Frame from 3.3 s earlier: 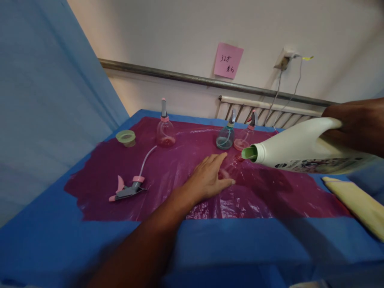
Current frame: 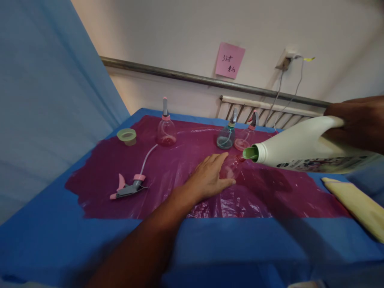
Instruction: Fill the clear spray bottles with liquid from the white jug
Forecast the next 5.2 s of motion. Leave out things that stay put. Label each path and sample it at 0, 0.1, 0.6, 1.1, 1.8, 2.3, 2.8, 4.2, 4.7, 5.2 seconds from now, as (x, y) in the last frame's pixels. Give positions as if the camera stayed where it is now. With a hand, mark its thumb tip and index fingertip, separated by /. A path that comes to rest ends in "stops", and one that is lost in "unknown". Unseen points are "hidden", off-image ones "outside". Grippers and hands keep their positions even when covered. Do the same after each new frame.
white detergent jug with green spout: hidden hidden hidden (299, 153) (304, 150) (310, 146) stops
clear pink spray bottle: (233, 167) (233, 167) (232, 167) (227, 166) (226, 165) (230, 169) (226, 170) hidden (223, 166) (224, 167)
grey and pink spray head with tube: (130, 188) (130, 188) (130, 188) (130, 188) (130, 188) (130, 188) (130, 188) (237, 77) (267, 109) (235, 139)
left hand: (234, 182)/(229, 154) (234, 182)/(228, 154) (233, 181)/(229, 154) (232, 176)/(224, 155) (233, 176)/(219, 147) (239, 181)/(225, 153) (187, 139)/(206, 137) unknown

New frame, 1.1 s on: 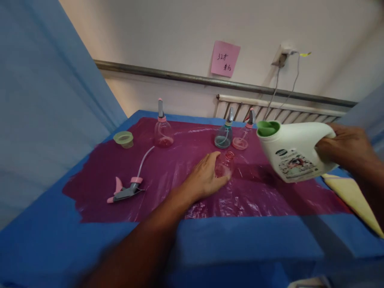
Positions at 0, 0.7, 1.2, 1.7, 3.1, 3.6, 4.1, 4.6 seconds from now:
white detergent jug with green spout: (297, 150) (301, 147) (306, 143) stops
grey and pink spray head with tube: (127, 191) (127, 191) (127, 191) (127, 191) (223, 78) (258, 109) (230, 139) (231, 139)
left hand: (229, 176)/(221, 155) (231, 176)/(216, 147) (237, 181)/(223, 152) (183, 140)/(203, 137) unknown

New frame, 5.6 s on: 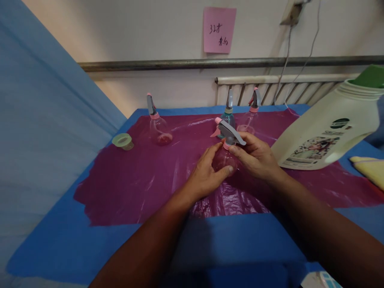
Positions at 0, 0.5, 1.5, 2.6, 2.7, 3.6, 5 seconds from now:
left hand: (231, 168)/(225, 142) (232, 168)/(226, 135) (231, 169)/(228, 136) (232, 168)/(229, 135) (232, 168)/(229, 135) (232, 168)/(229, 135) (235, 171)/(226, 138)
right hand: (227, 148)/(226, 139) (222, 150)/(232, 136) (230, 149)/(237, 126) (224, 151)/(235, 125) (226, 151)/(236, 125) (228, 151)/(235, 125) (229, 155)/(239, 129)

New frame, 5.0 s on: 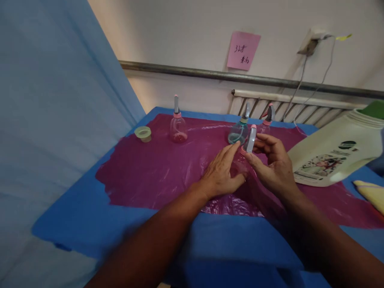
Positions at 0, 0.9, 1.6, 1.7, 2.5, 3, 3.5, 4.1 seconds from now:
clear pink spray bottle: (241, 166) (216, 134) stops
grey and pink spray head with tube: (251, 140) (226, 105) (220, 108) stops
clear pink spray bottle: (178, 130) (178, 130) (178, 130) (178, 130) (196, 136) (239, 161) (234, 163) (234, 165)
grey and pink spray head with tube: (176, 105) (176, 105) (176, 105) (176, 105) (191, 112) (249, 134) (247, 141) (243, 140)
left hand: (245, 173)/(242, 142) (192, 135)/(192, 128) (194, 136)/(195, 133) (192, 136)/(195, 135) (176, 126)/(180, 130) (239, 158)/(233, 140) (241, 171)/(240, 154) (244, 169)/(240, 149)
right hand: (244, 156)/(256, 135) (219, 117)/(227, 102) (205, 112)/(209, 101) (194, 118)/(197, 105) (187, 124)/(191, 121) (235, 149)/(241, 141) (235, 156)/(245, 142) (238, 155)/(250, 134)

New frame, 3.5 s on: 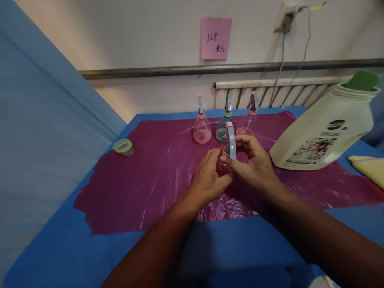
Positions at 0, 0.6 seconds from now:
right hand: (223, 158)/(231, 141) (226, 157)/(234, 131)

